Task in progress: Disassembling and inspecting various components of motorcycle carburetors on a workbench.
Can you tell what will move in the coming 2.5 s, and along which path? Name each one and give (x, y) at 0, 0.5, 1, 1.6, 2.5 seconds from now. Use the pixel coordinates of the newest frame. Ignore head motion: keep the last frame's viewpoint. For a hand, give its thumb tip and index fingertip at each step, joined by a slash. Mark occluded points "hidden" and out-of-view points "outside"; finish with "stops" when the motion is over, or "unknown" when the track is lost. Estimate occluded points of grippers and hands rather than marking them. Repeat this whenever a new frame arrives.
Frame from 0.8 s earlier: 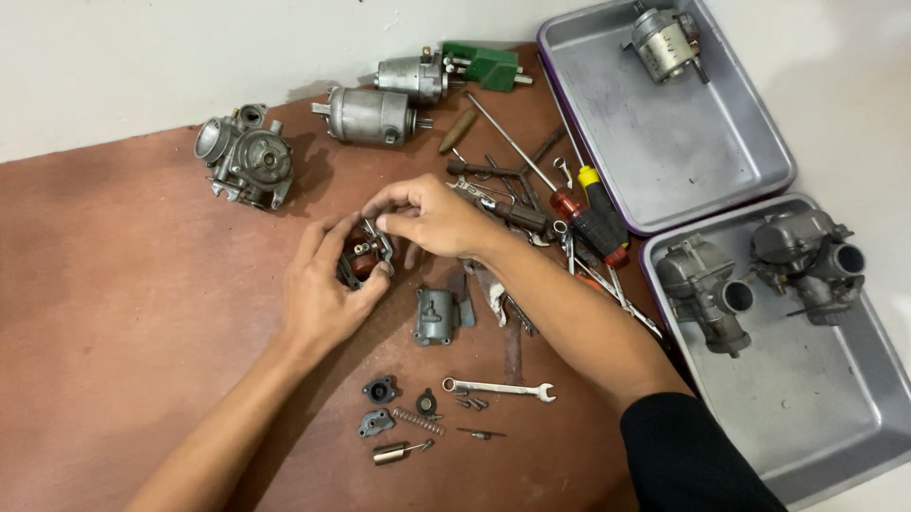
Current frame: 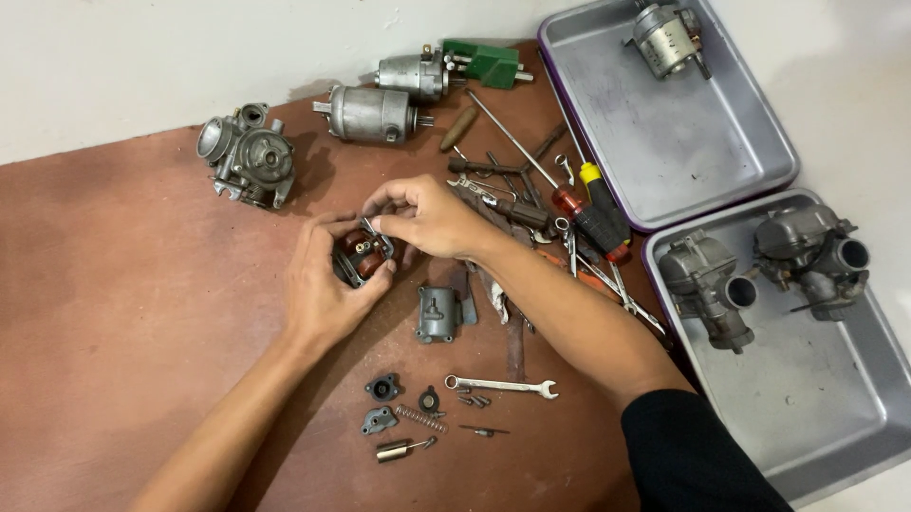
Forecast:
open carburetor body with red floats: (363, 253) (364, 252) (365, 251) (376, 248) (380, 243)
left hand: (386, 266)/(355, 228) (387, 263)/(357, 225) (385, 263)/(358, 226) (378, 272)/(381, 215) (373, 268)/(378, 219)
right hand: (378, 223)/(365, 212) (380, 222)/(367, 211) (384, 217)/(367, 213) (418, 234)/(414, 229) (414, 253)/(409, 247)

